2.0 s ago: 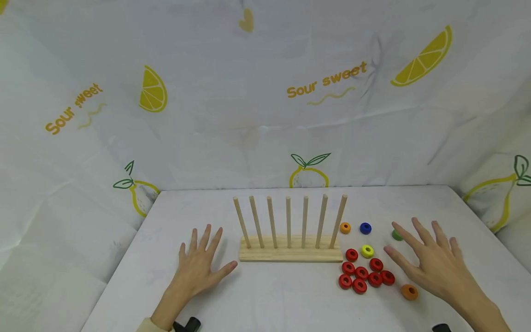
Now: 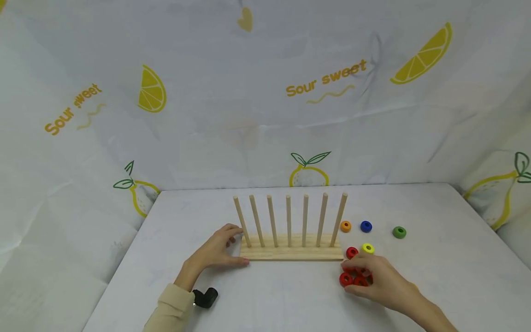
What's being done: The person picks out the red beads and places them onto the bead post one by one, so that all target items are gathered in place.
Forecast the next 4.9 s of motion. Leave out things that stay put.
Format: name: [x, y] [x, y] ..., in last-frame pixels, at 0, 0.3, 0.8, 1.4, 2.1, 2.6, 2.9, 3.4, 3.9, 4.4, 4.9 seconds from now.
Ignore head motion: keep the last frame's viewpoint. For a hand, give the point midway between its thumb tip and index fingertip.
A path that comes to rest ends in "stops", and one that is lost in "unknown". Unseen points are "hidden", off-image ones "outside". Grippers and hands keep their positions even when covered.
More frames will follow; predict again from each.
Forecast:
red wooden bead: [346, 279] [346, 279] [346, 280] [349, 271] [362, 236] [366, 215] [369, 205] [361, 192] [340, 183] [307, 179] [266, 184]
right hand: [349, 282] [347, 283] [349, 286] [351, 277] [364, 241] [369, 219] [370, 210] [362, 196] [340, 186] [307, 183] [266, 187]

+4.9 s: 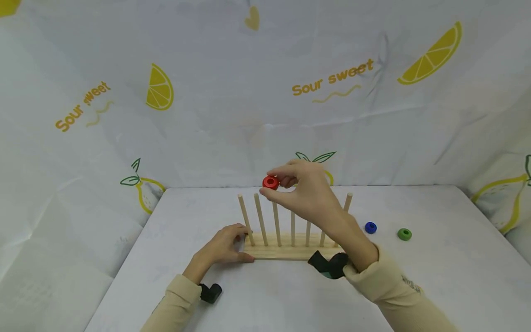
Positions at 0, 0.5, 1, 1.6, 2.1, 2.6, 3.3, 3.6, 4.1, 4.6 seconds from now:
red wooden bead: [270, 184] [245, 189] [239, 191] [240, 194] [252, 242] stops
right hand: [271, 186] [244, 192] [239, 193] [240, 196] [245, 191] [261, 195] [297, 217] [317, 230] [343, 245] [357, 256]

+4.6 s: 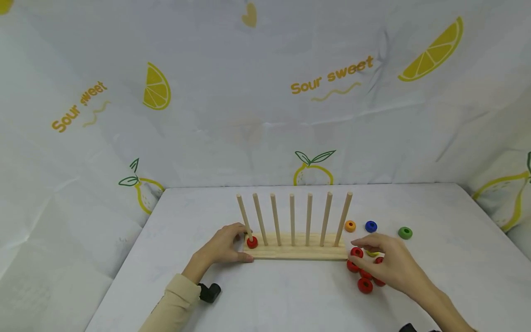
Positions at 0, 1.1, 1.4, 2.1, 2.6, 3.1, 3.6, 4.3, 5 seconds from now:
red wooden bead: [353, 267] [353, 264] [355, 260] [367, 231] [368, 216] [370, 199] [356, 188] [325, 183] [284, 183]
right hand: [357, 256] [356, 270] [358, 267] [369, 236] [370, 219] [373, 204] [359, 190] [327, 187] [286, 186]

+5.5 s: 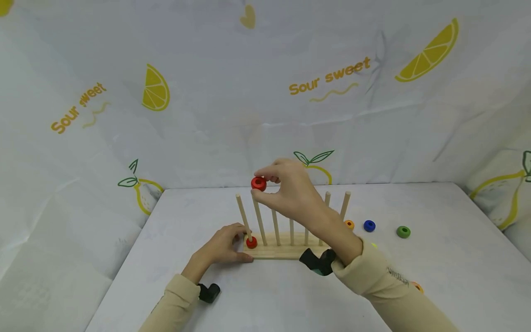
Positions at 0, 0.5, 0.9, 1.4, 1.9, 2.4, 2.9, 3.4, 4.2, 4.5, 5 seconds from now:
red wooden bead: [259, 184] [242, 187] [237, 193] [250, 238] stops
right hand: [260, 187] [243, 192] [238, 197] [237, 195] [244, 200] [255, 216] [280, 233] [321, 254] [359, 282] [364, 285] [362, 288]

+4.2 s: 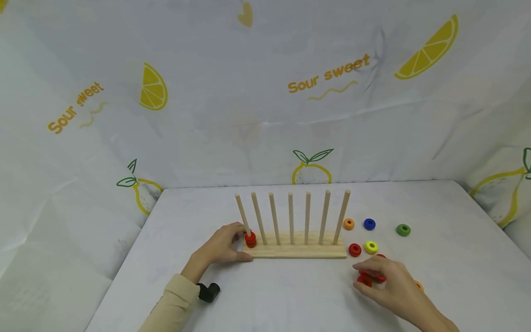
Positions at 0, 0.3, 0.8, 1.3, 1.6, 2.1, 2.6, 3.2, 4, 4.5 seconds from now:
red wooden bead: [364, 280] [364, 280] [361, 284] [361, 285] [361, 275] [362, 253] [367, 226] [370, 194] [351, 179] [322, 177]
right hand: [360, 281] [365, 284] [362, 287] [361, 289] [362, 279] [366, 256] [370, 229] [374, 197] [354, 181] [324, 181]

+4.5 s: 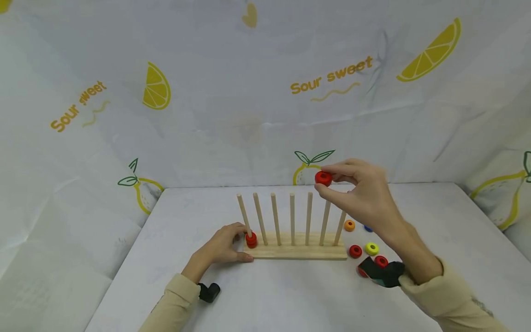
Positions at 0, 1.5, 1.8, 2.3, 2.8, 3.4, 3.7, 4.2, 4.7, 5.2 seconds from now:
red wooden bead: [324, 178] [238, 193] [236, 193] [244, 217] [250, 234] stops
right hand: [326, 181] [238, 195] [236, 194] [241, 193] [259, 190] [300, 197] [320, 204] [345, 225] [362, 241] [361, 252]

